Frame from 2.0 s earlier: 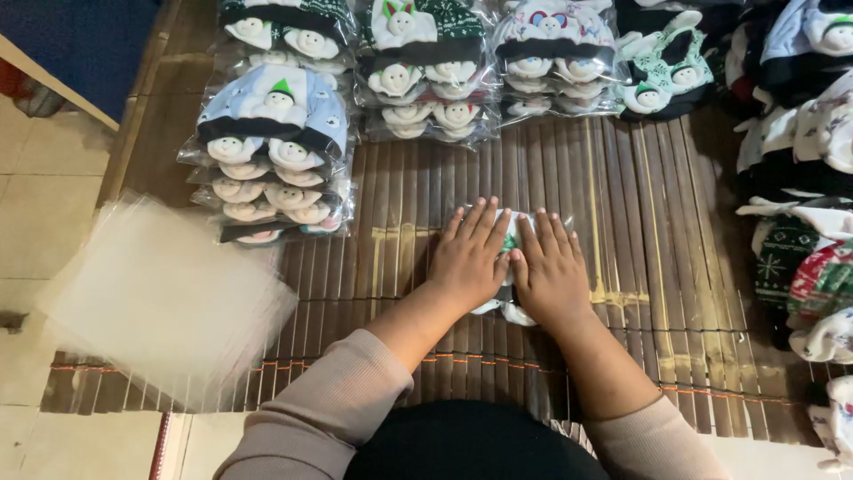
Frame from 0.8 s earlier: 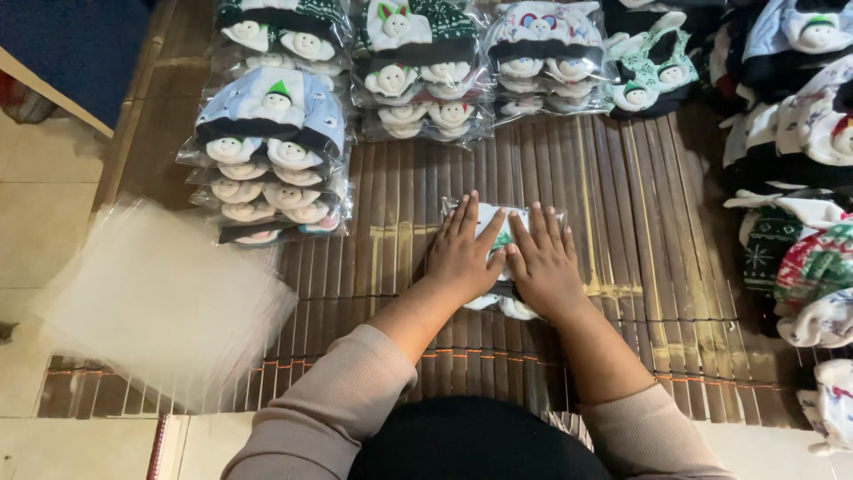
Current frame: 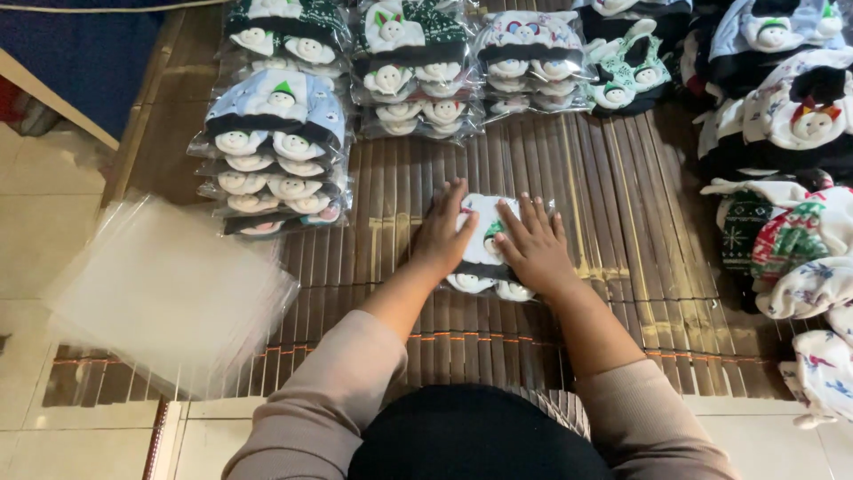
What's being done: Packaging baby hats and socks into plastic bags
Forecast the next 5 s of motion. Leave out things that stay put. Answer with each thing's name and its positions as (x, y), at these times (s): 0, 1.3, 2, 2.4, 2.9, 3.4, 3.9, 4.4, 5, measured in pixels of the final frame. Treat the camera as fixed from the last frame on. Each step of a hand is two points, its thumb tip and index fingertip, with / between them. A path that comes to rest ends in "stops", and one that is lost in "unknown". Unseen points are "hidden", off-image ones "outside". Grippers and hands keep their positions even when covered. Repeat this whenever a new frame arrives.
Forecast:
bagged white baby hat and socks set: (493, 244) (504, 256) (513, 31) (530, 26) stops
mint green baby hat with white ears: (634, 93) (634, 93) (634, 93) (634, 93) (627, 86) (572, 186) (516, 251) (513, 269) (521, 265)
mint green baby sock with snowman face: (610, 77) (610, 77) (610, 77) (610, 77) (608, 73) (551, 186) (491, 259) (421, 215) (427, 240)
mint green baby sock with snowman face: (646, 63) (646, 63) (646, 63) (646, 63) (645, 67) (594, 179) (540, 249) (546, 264) (579, 254)
left hand: (477, 213)/(464, 179) (443, 282)/(450, 263) (437, 306)/(427, 259) (436, 311)/(426, 263) (437, 307)/(427, 262) (431, 302)/(424, 256) (476, 307)/(500, 264) (412, 235)/(402, 215) (501, 300)/(512, 275)
right hand: (499, 237)/(502, 204) (535, 294)/(524, 243) (533, 73)/(498, 30) (632, 59)/(624, 20) (621, 106)/(616, 88) (580, 217)/(585, 198) (523, 302)/(526, 255) (540, 302)/(537, 273) (594, 271)/(590, 261)

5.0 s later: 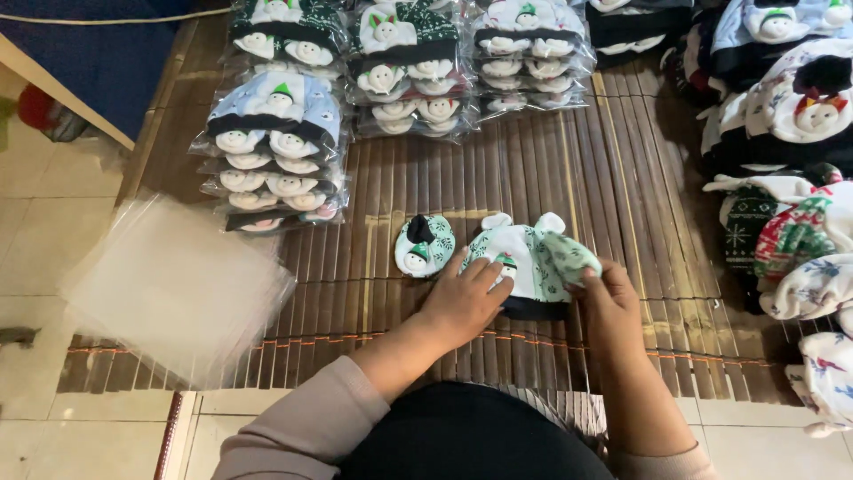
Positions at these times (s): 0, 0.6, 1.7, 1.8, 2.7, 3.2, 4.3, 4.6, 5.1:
mint green baby hat with white ears: (517, 269) (533, 249) (520, 255) (525, 256) (491, 249) (492, 244) (485, 243) stops
mint green baby sock with snowman face: (424, 245) (424, 245) (424, 245) (421, 246) (582, 245) (476, 269) (470, 284) (464, 281) (469, 290)
mint green baby sock with snowman face: (572, 259) (515, 301) (467, 317) stops
left hand: (499, 305)/(508, 280) (516, 258)/(518, 253) (493, 297)/(507, 273) (520, 284)/(505, 264) (474, 280)/(474, 264) (457, 259)/(459, 248) (449, 265)/(452, 266) (449, 272)/(452, 266) (461, 268)/(463, 272)
right hand: (592, 275)/(588, 265) (532, 327)/(526, 305) (463, 296)/(455, 272) (428, 292)/(425, 256) (597, 260)/(610, 249) (477, 297)/(457, 277) (464, 288)/(468, 277) (466, 305)/(460, 282) (524, 278)/(524, 265)

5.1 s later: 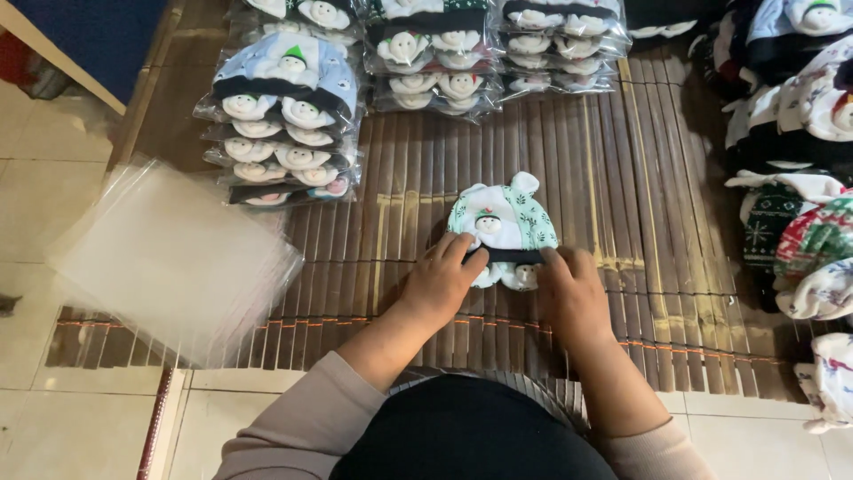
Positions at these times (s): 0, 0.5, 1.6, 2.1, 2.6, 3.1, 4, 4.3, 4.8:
mint green baby hat with white ears: (501, 224) (503, 224) (495, 237) (495, 231) (498, 235) (491, 214) (494, 252) (500, 258) (543, 257)
left hand: (478, 252)/(480, 256) (468, 262)/(471, 246) (478, 228)/(457, 187) (467, 236)/(439, 232) (484, 245)/(453, 214) (471, 267)/(482, 232) (425, 229)/(417, 212) (407, 243)/(394, 230) (271, 316)/(260, 292)
right hand: (541, 266)/(543, 253) (552, 263)/(545, 248) (510, 240)/(520, 199) (514, 242)/(553, 238) (508, 246)/(534, 223) (476, 256)/(490, 222) (527, 292)/(515, 251) (534, 295)/(521, 254) (568, 296)/(571, 257)

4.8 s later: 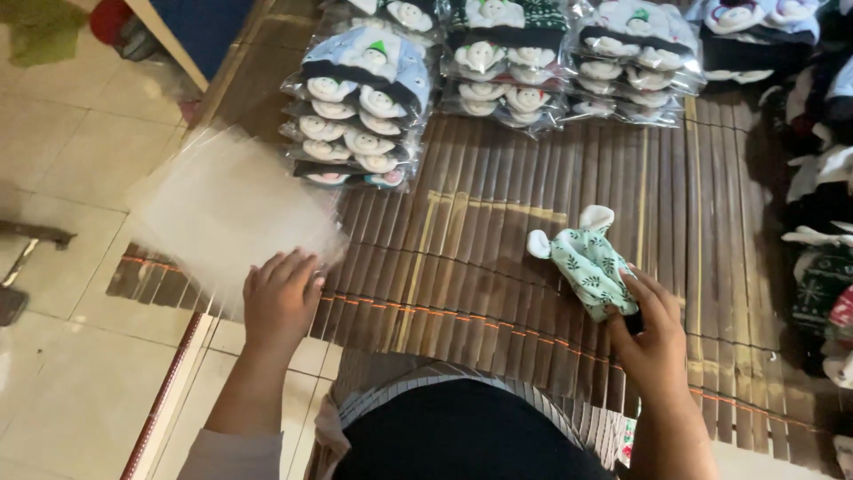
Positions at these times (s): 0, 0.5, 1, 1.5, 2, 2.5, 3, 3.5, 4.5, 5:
mint green baby hat with white ears: (592, 271) (594, 277) (592, 284) (602, 285) (641, 300) (634, 294) (651, 290) (563, 329) (591, 314) (581, 355)
clear plastic bag: (240, 220) (246, 217) (269, 223) (288, 128) (496, 243) (516, 220) (514, 205) (528, 199) (544, 214) (531, 203)
left hand: (318, 281)/(312, 257) (270, 246)/(261, 231) (244, 235)/(240, 225) (346, 240)/(354, 231) (523, 299)/(527, 286) (508, 305)/(529, 285) (496, 268)/(499, 265) (505, 259)/(506, 256) (528, 278)/(536, 266) (511, 276)/(522, 258)
right hand: (610, 313)/(622, 275) (612, 321)/(628, 285) (611, 330)/(626, 291) (620, 332)/(636, 292) (656, 348)/(677, 311) (651, 345)/(670, 307) (667, 345)/(689, 306) (599, 372)/(593, 322) (614, 353)/(625, 306) (621, 389)/(611, 331)

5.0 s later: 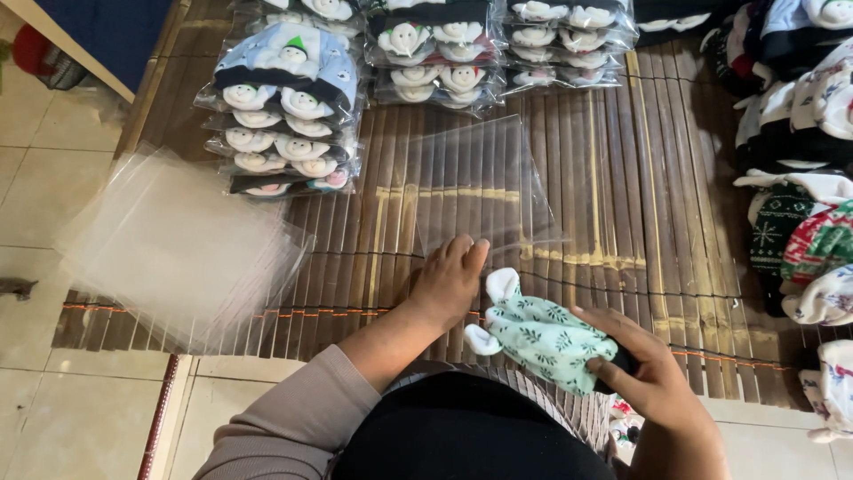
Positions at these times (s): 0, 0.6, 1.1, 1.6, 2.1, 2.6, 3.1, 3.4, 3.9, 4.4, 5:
mint green baby hat with white ears: (548, 340) (560, 295) (526, 269) (511, 251) (517, 245) (508, 240) (495, 232) (481, 215) (483, 218) (484, 220) (499, 259)
mint green baby sock with snowman face: hidden hidden hidden hidden hidden hidden hidden hidden (487, 273) (495, 264) (467, 238)
mint green baby sock with snowman face: hidden hidden hidden hidden (532, 308) (535, 287) (537, 268) (524, 246) (524, 250) (526, 246) (527, 243)
clear plastic bag: (482, 189) (485, 194) (468, 199) (479, 212) (494, 220) (488, 216) (474, 208) (465, 205) (473, 212) (472, 208) (510, 237)
left hand: (474, 266)/(481, 247) (478, 271)/(521, 249) (493, 266)/(499, 238) (529, 297)/(539, 284) (520, 285)/(532, 263) (528, 293)/(547, 266) (526, 301)/(547, 276) (507, 282)/(522, 252) (460, 302)/(475, 254) (459, 268)/(476, 244) (428, 235)/(446, 203)
right hand: (591, 368)/(574, 311) (582, 326)/(596, 277) (535, 315)/(553, 282) (528, 303)/(550, 285) (505, 319)/(550, 270) (512, 306)/(531, 277) (514, 319)/(508, 293) (497, 299)/(493, 279) (583, 252)/(599, 217) (552, 227)/(542, 205) (564, 250)/(576, 239)

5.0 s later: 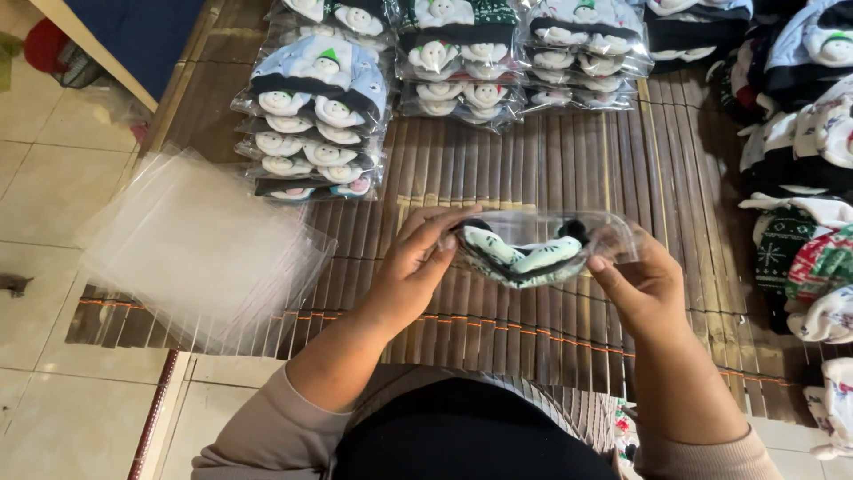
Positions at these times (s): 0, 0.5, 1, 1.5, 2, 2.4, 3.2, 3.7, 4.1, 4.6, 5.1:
mint green baby hat with white ears: (521, 267) (524, 262) (492, 241) (506, 213) (517, 216) (510, 221) stops
mint green baby sock with snowman face: (490, 245) (496, 240) (486, 204) (488, 250) (493, 266) (494, 268) (491, 269) stops
mint green baby sock with snowman face: (549, 252) (551, 249) (536, 220) (531, 248) (526, 267) (521, 270) (519, 270) (524, 268) stops
clear plastic bag: (533, 245) (531, 235) (532, 184) (512, 253) (508, 268) stops
left hand: (456, 240)/(475, 210) (464, 226)/(472, 220) (471, 142)/(481, 129) (445, 286)/(468, 282) (516, 227)/(507, 181) (507, 239)/(499, 183) (505, 240)/(498, 183) (503, 231)/(491, 181) (439, 259)/(429, 235) (441, 267)/(430, 241) (448, 273)/(440, 249)
right hand: (582, 261)/(594, 250) (602, 243)/(604, 238) (641, 175)/(629, 171) (596, 308)/(583, 296) (533, 226)/(535, 192) (510, 229)/(523, 188) (509, 225)/(533, 182) (521, 213)/(562, 169) (579, 274)/(580, 267) (578, 281)/(579, 279) (576, 287)/(574, 280)

